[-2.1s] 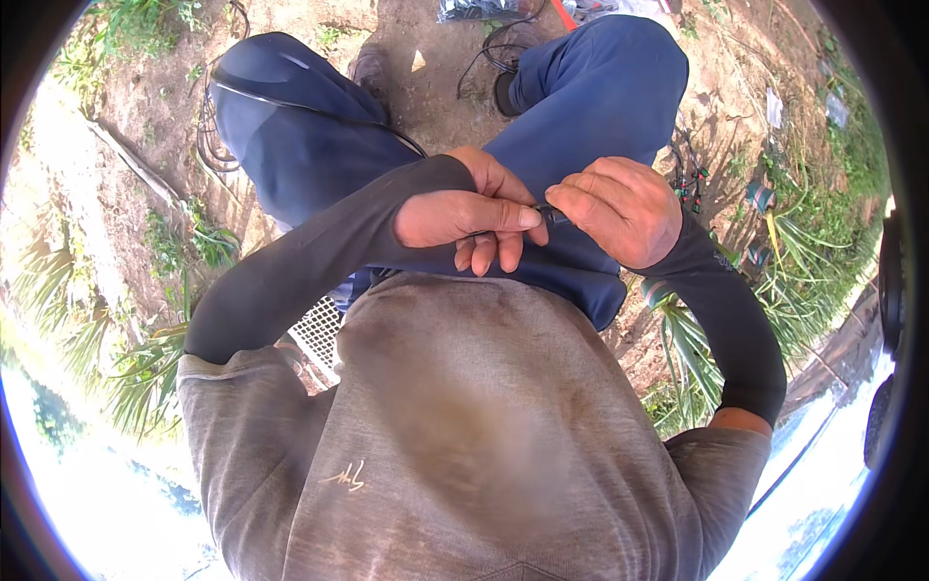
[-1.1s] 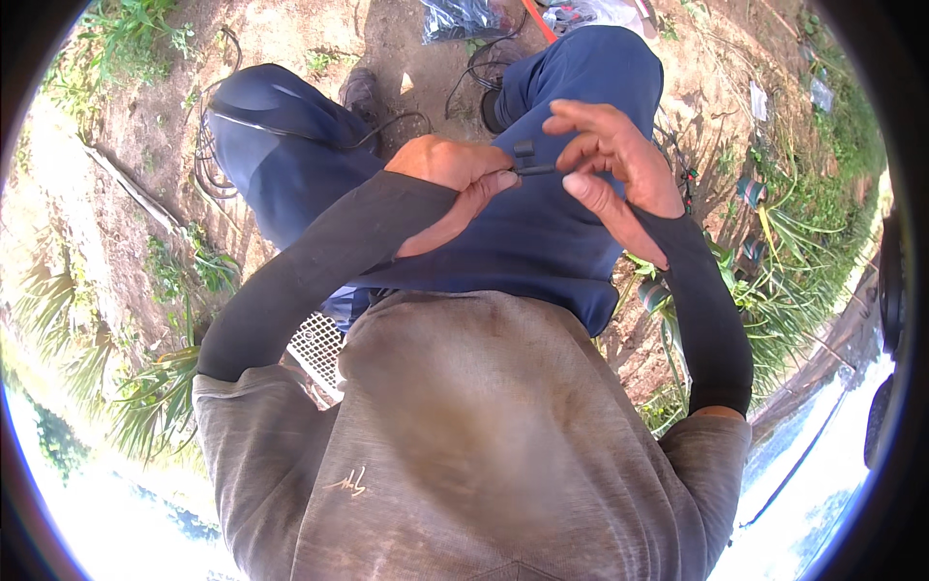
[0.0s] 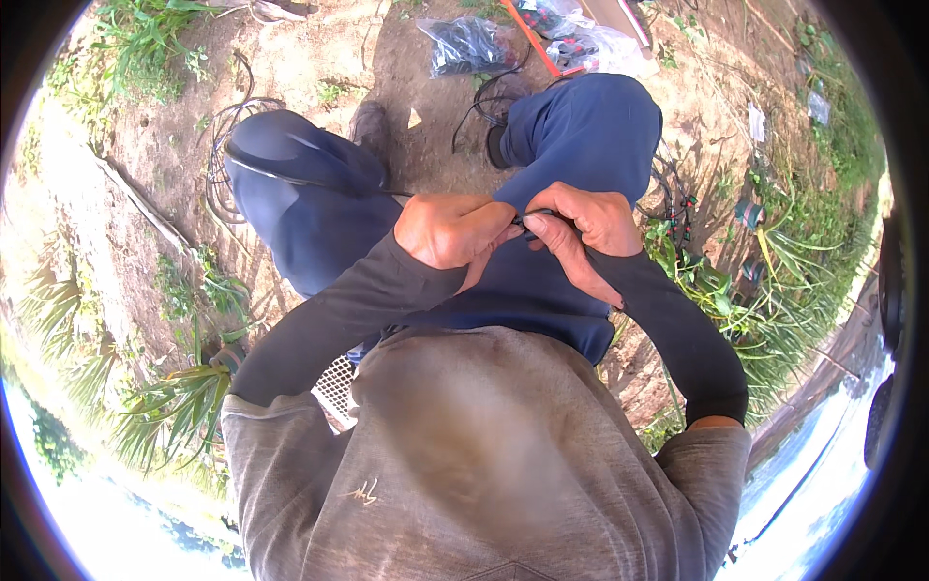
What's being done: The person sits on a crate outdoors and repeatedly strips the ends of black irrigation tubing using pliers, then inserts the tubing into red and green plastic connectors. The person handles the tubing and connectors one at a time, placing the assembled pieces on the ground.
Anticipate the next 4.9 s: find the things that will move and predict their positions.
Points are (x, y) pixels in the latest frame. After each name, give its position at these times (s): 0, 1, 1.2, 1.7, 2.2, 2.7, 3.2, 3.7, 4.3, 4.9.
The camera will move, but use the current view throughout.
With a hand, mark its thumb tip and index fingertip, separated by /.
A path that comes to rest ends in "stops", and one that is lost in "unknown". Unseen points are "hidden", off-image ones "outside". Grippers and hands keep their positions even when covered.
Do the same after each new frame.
black irrigation tube: (290, 179) outside outside outside outside outside outside outside outside outside
gray plastic tube fitting: (540, 216) outside outside outside outside (493, 0) (492, 14) (502, 16) (501, 14) (504, 3)
left hand: (503, 235)/(504, 221) outside/(484, 2) (477, 1)/(474, 4) outside outside outside/(484, 6) (484, 21)/(480, 8) (494, 20)/(488, 12) (495, 20)/(488, 10) (505, 0)/(500, 19)
right hand: (526, 221)/(532, 222) (559, 55)/(555, 48) (579, 48)/(579, 43) (579, 46)/(577, 41) (562, 39)/(568, 36) (554, 34)/(551, 31) (548, 29)/(554, 30) (546, 29)/(547, 34) (549, 26)/(557, 29) (597, 45)/(596, 38)

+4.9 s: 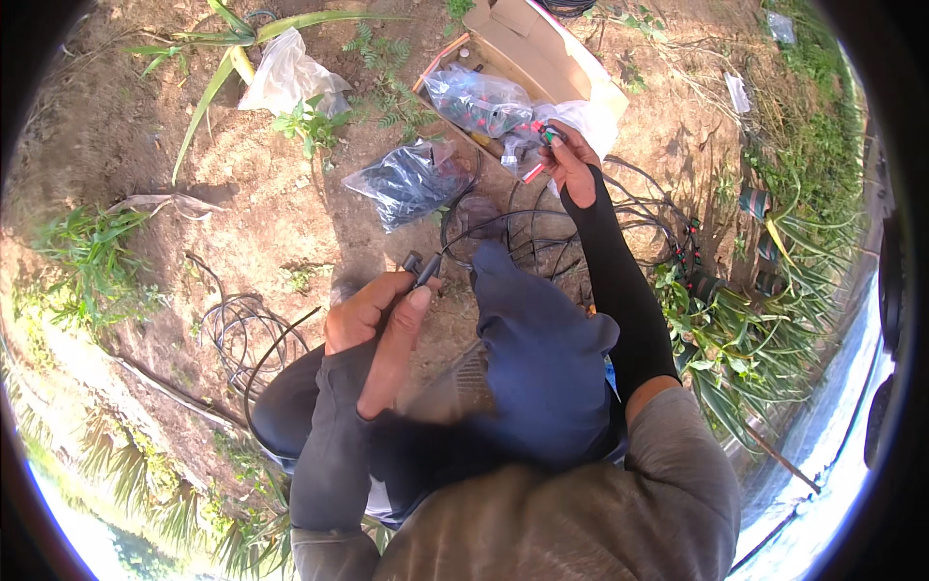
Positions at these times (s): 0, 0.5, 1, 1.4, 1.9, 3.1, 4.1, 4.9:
black irrigation tube: (254, 431) (300, 529) (344, 569) (354, 564) (356, 541) (444, 531) (387, 556) outside
gray plastic tube fitting: (424, 269) (477, 419) (522, 505) (534, 505) (540, 476) (504, 438) (535, 434) (510, 513)
red and green sprinkler head: (547, 134) (575, 418) (575, 492) (580, 501) (580, 478) (515, 404) (572, 400) (554, 495)
yellow and black pliers: hidden hidden hidden hidden hidden (560, 303) (591, 301) (551, 378)
left hand: (424, 287)/(429, 287) (473, 445)/(484, 422) (519, 515)/(519, 508) (530, 519)/(534, 506) (534, 488)/(527, 483) (511, 445)/(514, 435) (541, 449)/(547, 438) (519, 527)/(524, 503)
right hand: (556, 140)/(551, 125) (574, 432)/(571, 404) (562, 506)/(560, 485) (569, 513)/(572, 502) (565, 502)/(569, 488) (557, 311)/(567, 315) (619, 344)/(612, 312) (578, 499)/(569, 466)

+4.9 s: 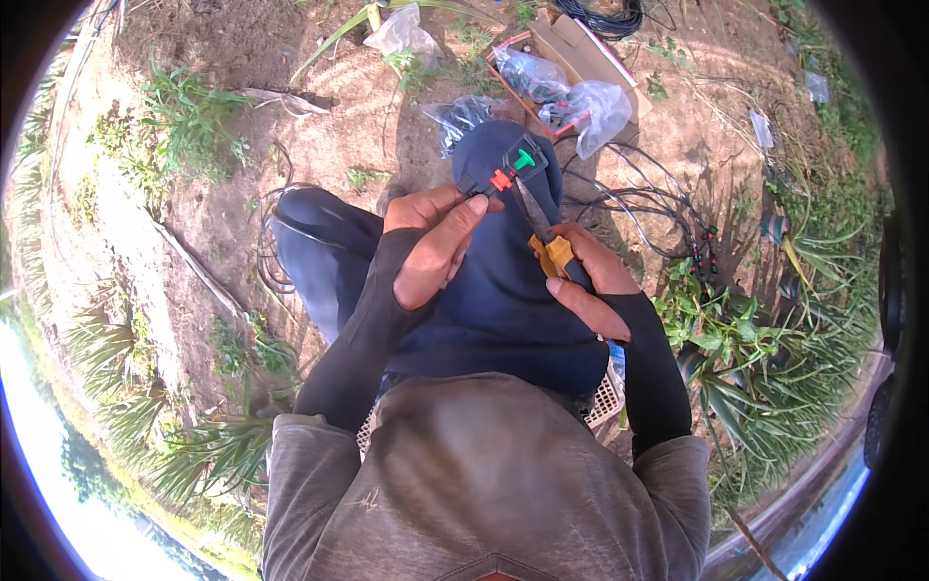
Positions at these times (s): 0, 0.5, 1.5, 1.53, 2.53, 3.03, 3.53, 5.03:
black irrigation tube: (298, 232) (304, 231) (305, 237) (306, 238) (311, 235) (313, 233) (326, 238) (627, 147)
gray plastic tube fitting: (478, 187) (494, 199) (498, 220) (498, 221) (507, 197) (500, 186) (504, 193) (789, 187)
red and green sprinkler head: (518, 163) (535, 176) (548, 204) (548, 205) (550, 193) (549, 181) (547, 183) (806, 195)
yellow and black pliers: (549, 247) (552, 252) (553, 269) (553, 270) (551, 257) (556, 246) (557, 249) (797, 209)
left hand: (482, 199)/(493, 212) (494, 210)/(508, 225) (505, 230)/(505, 246) (506, 230)/(503, 241) (504, 194)/(499, 225) (502, 189)/(506, 221) (509, 198)/(506, 218) (323, 174)/(324, 166)
right hand: (555, 287)/(547, 236) (553, 285)/(547, 247) (570, 300)/(537, 243) (570, 301)/(536, 243) (563, 295)/(535, 236) (573, 283)/(541, 222) (573, 283)/(540, 226) (798, 192)/(794, 194)

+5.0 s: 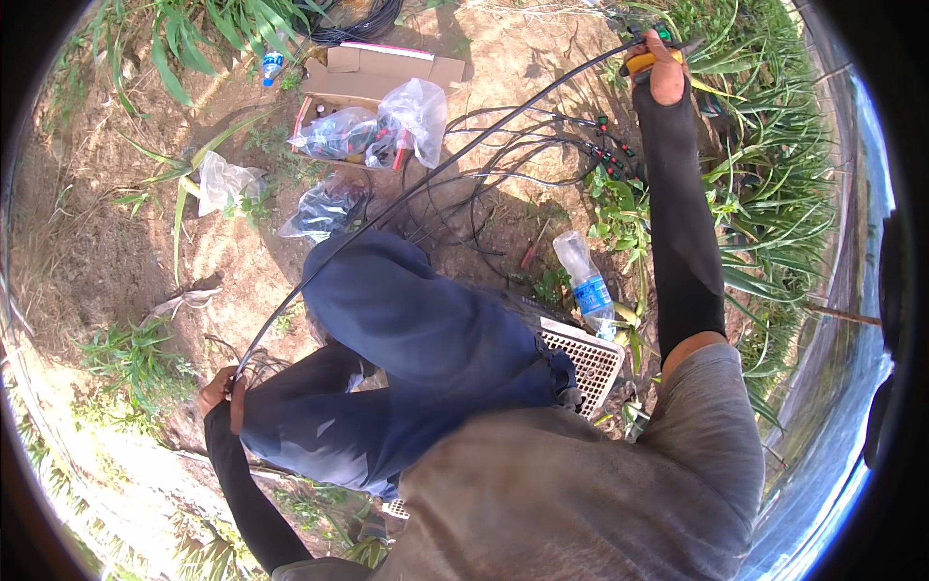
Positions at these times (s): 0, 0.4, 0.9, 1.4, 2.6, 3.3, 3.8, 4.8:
black irrigation tube: (424, 180) (466, 164) (458, 205) hidden hidden hidden hidden hidden
red and green sprinkler head: (660, 33) (669, 118) hidden hidden hidden hidden hidden hidden
yellow and black pliers: (660, 58) (669, 132) (573, 209) (505, 222) hidden hidden hidden hidden
black irrigation tube: hidden hidden hidden hidden (296, 358) (245, 424) (294, 443) (314, 513)
left hand: (242, 378)/(238, 369) (292, 276)/(292, 274) (366, 277)/(359, 259) (241, 354)/(246, 362) (341, 372)/(339, 374) (252, 458)/(257, 447) (302, 446)/(287, 440) (302, 451)/(306, 430)
right hand: (649, 37)/(647, 42) (664, 118)/(662, 124) (562, 210)/(575, 200) (409, 155)/(402, 154) (434, 133)/(436, 127) (401, 137)/(406, 131) (254, 324)/(266, 327) (318, 430)/(312, 421)

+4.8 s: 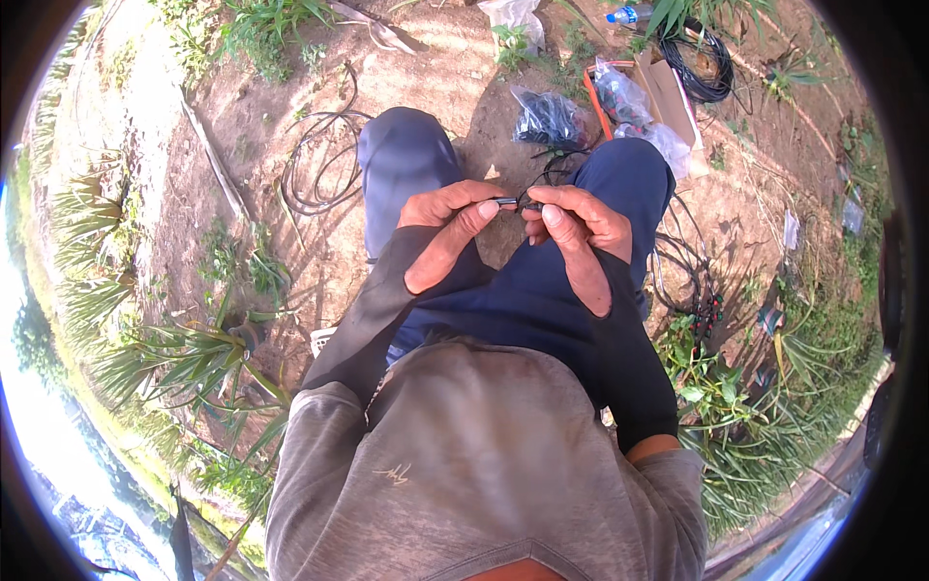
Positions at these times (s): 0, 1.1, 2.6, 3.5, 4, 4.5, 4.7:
yellow and black pliers: hidden hidden (637, 285) (694, 265) (563, 266) (552, 274) (553, 278)
black irrigation tube: (374, 261) (496, 231) (444, 167) (488, 80) (511, 202) (510, 225) (509, 230)
small black barbed connector: (525, 203) (520, 228) (452, 161) (547, 153) (523, 192) (519, 222) (518, 227)
left hand: (491, 205)/(506, 198) (497, 236)/(508, 237) (447, 170)/(450, 171) (539, 157)/(541, 175) (504, 202)/(516, 216) (504, 225)/(514, 239) (503, 230)/(513, 245)
right hand: (545, 212)/(539, 201) (538, 232)/(540, 225) (643, 269)/(640, 274) (691, 289)/(687, 255) (563, 301)/(552, 257) (549, 307)/(544, 279) (549, 309)/(548, 290)

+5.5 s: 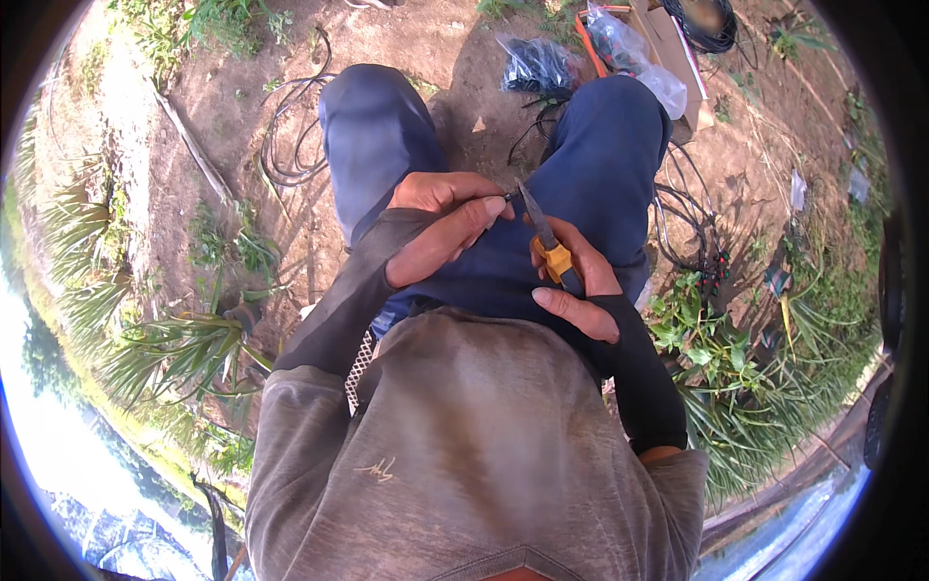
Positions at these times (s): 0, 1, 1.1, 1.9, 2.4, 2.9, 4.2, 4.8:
yellow and black pliers: (553, 254) (554, 287) (556, 282) (553, 282) (574, 267) (567, 288) (559, 279) (577, 274)
black irrigation tube: (502, 199) (378, 251) (381, 244) (364, 252) (487, 250) (460, 271) (369, 259) (443, 282)
small black barbed connector: (514, 192) (530, 227) (537, 214) (538, 214) (549, 219) (542, 245) (551, 211) (559, 217)
left hand: (495, 202)/(507, 214) (503, 240)/(506, 223) (508, 228)/(513, 209) (526, 206)/(514, 240) (514, 202)/(532, 260) (515, 243)/(527, 272) (536, 208)/(526, 224) (536, 203)/(526, 243)
right hand: (536, 292)/(537, 228) (547, 319)/(533, 279) (543, 319)/(532, 276) (541, 309)/(536, 267) (574, 286)/(560, 246) (563, 307)/(546, 267) (542, 313)/(541, 272) (572, 300)/(559, 251)

